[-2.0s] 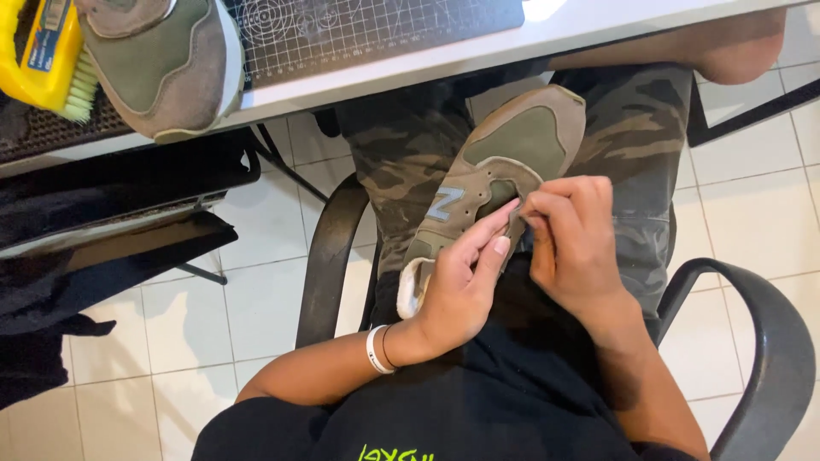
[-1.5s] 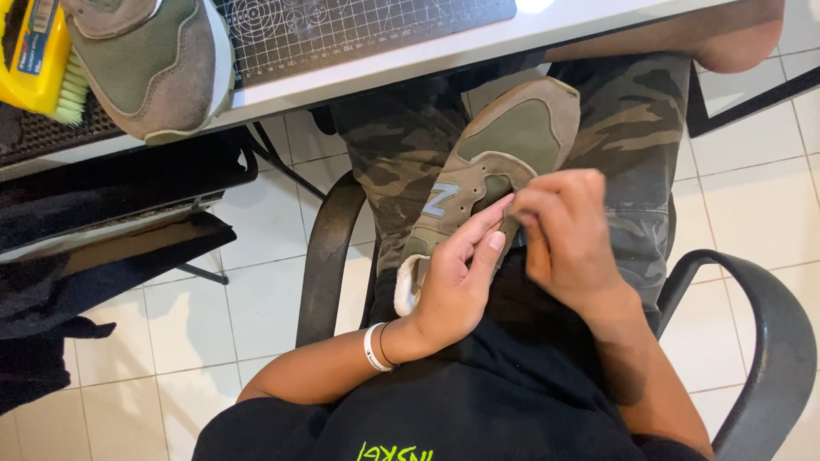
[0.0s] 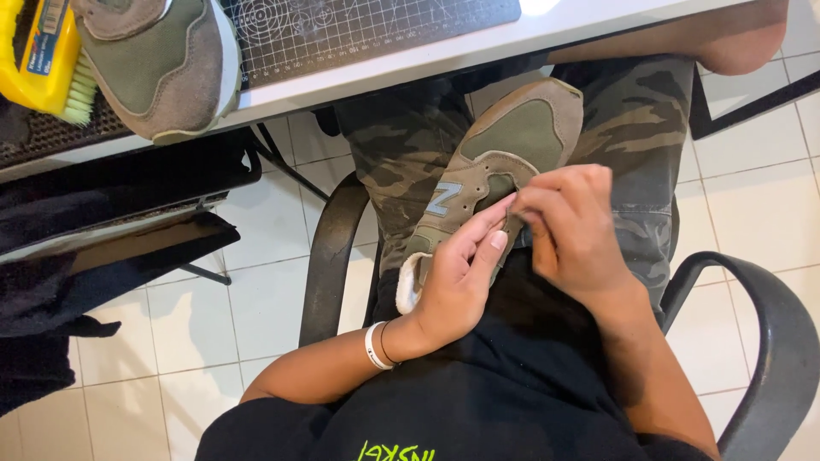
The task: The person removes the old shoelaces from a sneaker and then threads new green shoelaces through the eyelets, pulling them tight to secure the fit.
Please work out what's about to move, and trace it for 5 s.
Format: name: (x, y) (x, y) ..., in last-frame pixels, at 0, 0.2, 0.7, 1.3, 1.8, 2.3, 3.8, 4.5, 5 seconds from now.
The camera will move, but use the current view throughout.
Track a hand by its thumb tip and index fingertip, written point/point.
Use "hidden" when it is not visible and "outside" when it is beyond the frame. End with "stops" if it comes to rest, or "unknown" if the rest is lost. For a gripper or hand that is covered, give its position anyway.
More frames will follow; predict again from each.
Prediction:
left hand: (498, 230)/(512, 189) (496, 229)/(511, 189) (487, 222)/(503, 186) (483, 221)/(500, 183) (485, 221)/(500, 184) (483, 221)/(499, 183) (491, 230)/(502, 181) (494, 239)/(502, 183) (497, 241)/(503, 182)
right hand: (524, 206)/(516, 204) (525, 207)/(515, 205) (518, 212)/(507, 211) (516, 218)/(500, 214) (523, 212)/(505, 210) (521, 216)/(497, 216) (517, 215)/(509, 207) (510, 213)/(506, 206) (511, 218)/(508, 219)

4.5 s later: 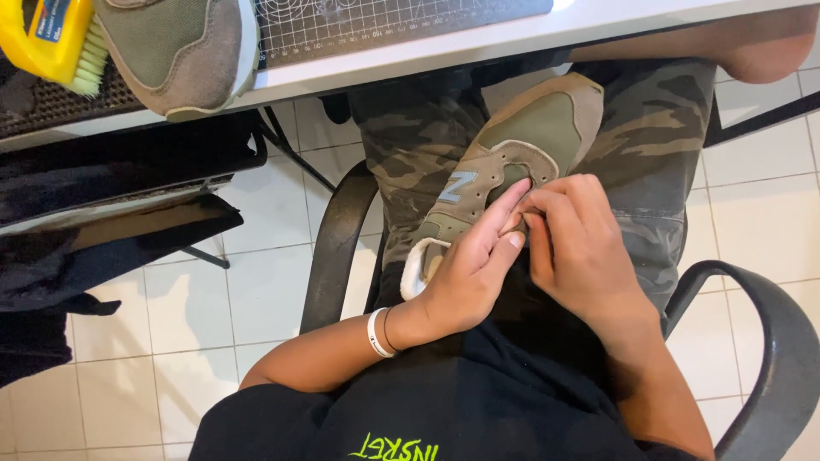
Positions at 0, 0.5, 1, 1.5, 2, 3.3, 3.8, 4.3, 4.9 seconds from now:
small thin scraping tool: (521, 211) (521, 220) (525, 204) (522, 215) (529, 204) (536, 208) (513, 226) (513, 219) (515, 215)
left hand: (510, 236)/(520, 179) (513, 237)/(522, 178) (511, 236)/(519, 178) (511, 238)/(520, 180) (507, 233)/(516, 179) (500, 245)/(516, 216) (504, 245)/(523, 217) stops
right hand: (529, 210)/(525, 203) (529, 216)/(525, 216) (534, 202)/(528, 203) (531, 208)/(524, 210) (543, 203)/(533, 202) (541, 208)/(538, 205) (523, 218)/(512, 217) stops

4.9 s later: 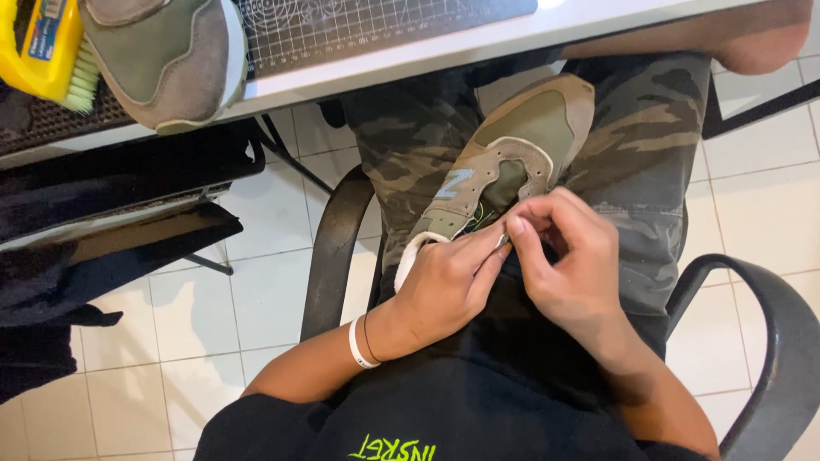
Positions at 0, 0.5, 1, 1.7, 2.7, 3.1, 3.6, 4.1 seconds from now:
olive and taupe suede sneaker: (502, 175) (498, 175) (503, 174) (486, 174) stops
small thin scraping tool: (507, 218) (512, 206) (519, 193) (500, 218) (500, 217) (493, 222) stops
left hand: (501, 248)/(515, 217) (496, 247)/(509, 214) (500, 246)/(515, 216) (483, 233)/(496, 198) stops
right hand: (514, 214)/(509, 219) (518, 203)/(515, 210) (523, 197)/(521, 201) (512, 212)/(502, 204) (511, 215)/(499, 206) (507, 214)/(497, 207) (513, 213)/(502, 207) (506, 213)/(498, 207)

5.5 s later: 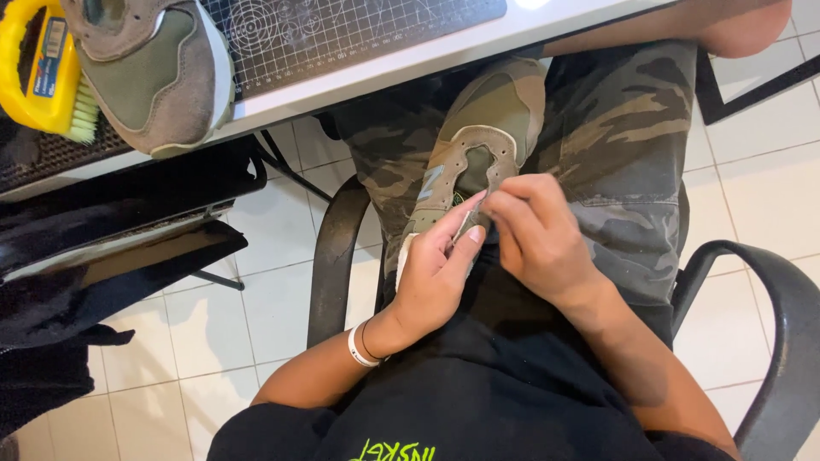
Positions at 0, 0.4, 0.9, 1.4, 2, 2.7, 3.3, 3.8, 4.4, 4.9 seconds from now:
olive and taupe suede sneaker: (473, 166) (473, 166) (472, 168) (473, 167) (471, 167) (471, 167) (546, 226) (537, 224) (541, 215) (525, 215)
small thin scraping tool: (486, 207) (486, 209) (487, 209) (488, 207) (478, 217) (487, 213) (658, 151) (607, 238) (594, 239) (589, 228)
left hand: (475, 227)/(484, 188) (474, 230)/(484, 191) (472, 238)/(483, 198) (467, 235)/(478, 191) (470, 233)/(481, 192) (462, 223)/(480, 186) (575, 269)/(567, 254) (571, 272)/(585, 241) (558, 245)/(584, 232) (555, 241)/(577, 237)
right hand: (495, 209)/(486, 203) (495, 210)/(483, 208) (497, 209)/(488, 207) (497, 206)/(487, 206) (497, 209)/(479, 207) (514, 202)/(487, 204) (691, 138)/(671, 141) (632, 245)/(611, 239) (623, 250)/(600, 239) (617, 237)/(596, 231)

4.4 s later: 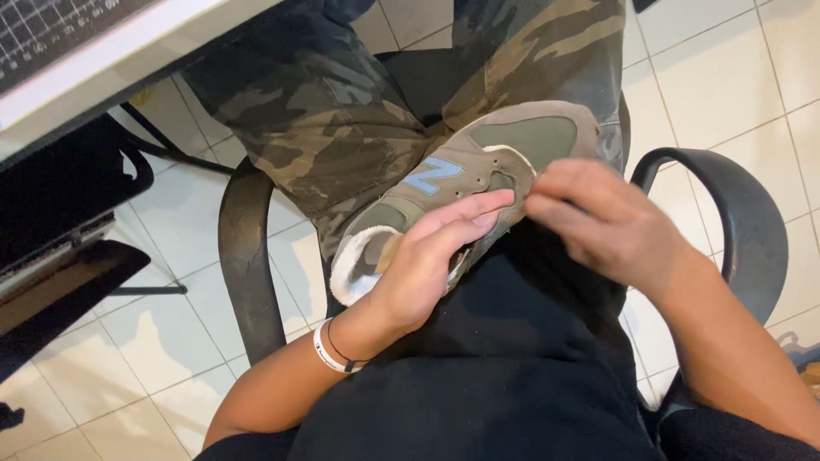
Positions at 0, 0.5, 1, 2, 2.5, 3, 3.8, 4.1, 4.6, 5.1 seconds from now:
olive and taupe suede sneaker: (461, 186) (445, 185) (447, 187) (454, 186) (453, 185) (452, 186) (449, 185) (451, 189) (467, 215) (446, 209)
small thin scraping tool: (527, 205) (519, 191) (515, 193) (521, 183) (518, 195) (522, 196) (516, 186) (537, 165) (580, 163) (513, 164)
left hand: (485, 222)/(515, 195) (482, 217)/(510, 198) (484, 214)/(511, 199) (488, 211)/(516, 200) (487, 213)/(513, 201) (484, 214)/(513, 206) (486, 210)/(514, 205) (491, 219)/(514, 206) (488, 281)/(473, 219) (484, 261)/(501, 193)
right hand: (560, 214)/(534, 203) (551, 198)/(527, 194) (553, 191)/(523, 187) (564, 190)/(524, 191) (554, 196)/(524, 198) (557, 201)/(528, 201) (561, 190)/(523, 192) (573, 167)/(545, 165) (590, 160)/(589, 162) (523, 164)/(520, 164)

